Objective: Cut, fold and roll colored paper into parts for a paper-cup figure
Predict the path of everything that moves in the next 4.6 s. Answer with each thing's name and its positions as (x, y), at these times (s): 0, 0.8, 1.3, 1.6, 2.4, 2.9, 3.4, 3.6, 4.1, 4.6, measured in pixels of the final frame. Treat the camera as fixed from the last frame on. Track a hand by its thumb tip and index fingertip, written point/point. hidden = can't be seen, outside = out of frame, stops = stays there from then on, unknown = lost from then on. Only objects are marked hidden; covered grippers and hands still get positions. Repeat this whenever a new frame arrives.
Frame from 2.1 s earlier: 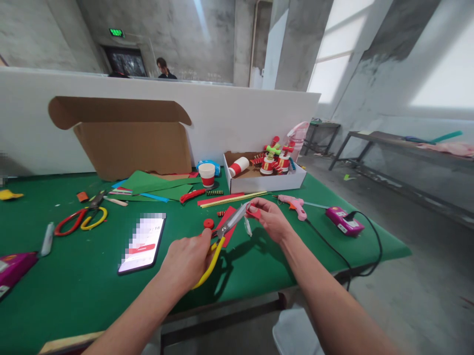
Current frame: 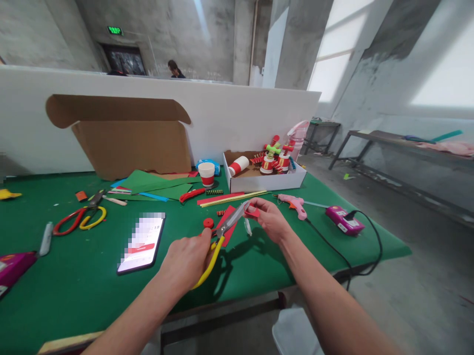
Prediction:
large scissors with red and yellow handles: (220, 233) (220, 232) (220, 232) (220, 233) (220, 232) (219, 232) (219, 232) (219, 232) (218, 232) (206, 230)
small curved red paper scrap: hidden hidden hidden hidden hidden hidden hidden hidden (260, 208) (235, 259)
left hand: (208, 247)/(207, 239) (206, 247)/(206, 240) (206, 247)/(206, 241) (206, 247)/(206, 240) (207, 247)/(206, 241) (206, 247)/(206, 240) (205, 247)/(205, 242) (205, 247)/(205, 242) (204, 246)/(204, 242) (188, 241)/(191, 236)

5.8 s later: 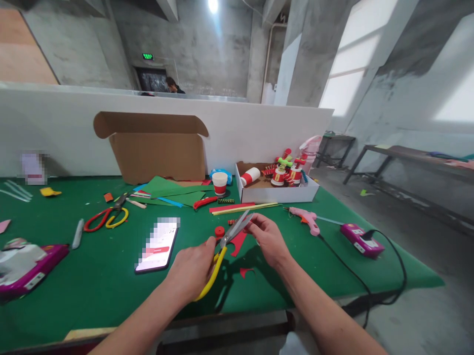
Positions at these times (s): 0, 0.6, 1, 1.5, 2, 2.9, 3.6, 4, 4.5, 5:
right hand: (243, 221)/(242, 221) (244, 220)/(243, 221) (245, 221)/(244, 222) (245, 221)/(243, 222) (245, 220)/(243, 221) (248, 218)/(250, 220) stops

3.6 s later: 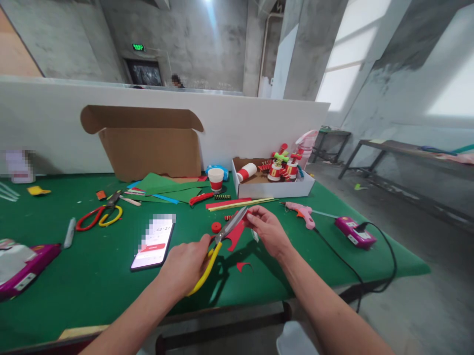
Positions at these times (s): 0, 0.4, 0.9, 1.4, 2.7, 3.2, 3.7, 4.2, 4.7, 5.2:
left hand: (204, 254)/(207, 248) (203, 254)/(206, 247) (204, 254)/(206, 249) (204, 254)/(205, 249) (203, 256)/(206, 251) (213, 252)/(210, 259) (204, 251)/(205, 247) (205, 256)/(206, 250) stops

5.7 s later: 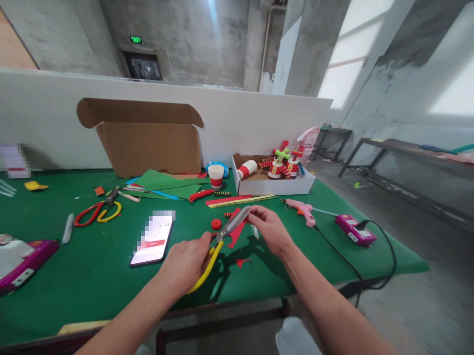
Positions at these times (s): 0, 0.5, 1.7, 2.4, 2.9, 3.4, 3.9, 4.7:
large scissors with red and yellow handles: (219, 237) (218, 237) (218, 237) (217, 238) (212, 224) (192, 231) (206, 229) (204, 226)
small red paper circle: (247, 216) (247, 217) (247, 217) (254, 211) (258, 207) (251, 212) (245, 216) (247, 208)
left hand: (206, 252)/(208, 246) (205, 252)/(205, 248) (204, 251)/(204, 247) (203, 252)/(203, 248) (204, 237)/(196, 237) (185, 241)/(183, 235) (209, 230)/(207, 227) (221, 245)/(222, 250)

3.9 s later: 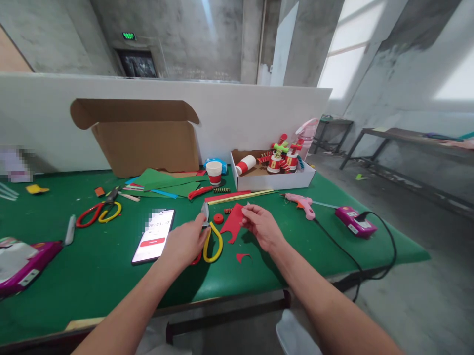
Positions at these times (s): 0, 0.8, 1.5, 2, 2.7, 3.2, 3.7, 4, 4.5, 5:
small red paper circle: (244, 211) (245, 204) (240, 208) (246, 200) (261, 194) (249, 203) hidden hidden hidden hidden
notched red paper strip: (234, 222) (234, 222) (234, 222) (234, 222) (236, 217) (225, 208) (236, 217) (270, 204) (267, 203) (258, 208)
left hand: (208, 226)/(206, 223) (221, 241)/(222, 245) (219, 268)/(247, 267) (215, 284)/(242, 282) (231, 233)/(229, 225) (221, 217)/(224, 215) (234, 236)/(243, 227) (236, 240)/(245, 236) (235, 244)/(244, 245) (234, 244)/(242, 246)
right hand: (240, 208)/(243, 210) (246, 201)/(248, 204) (241, 205)/(244, 208) (248, 199)/(251, 201) (261, 192)/(265, 195) (250, 202)/(254, 203) (241, 217)/(243, 219) (271, 201)/(269, 203) (270, 203)/(269, 197) (260, 210)/(260, 207)

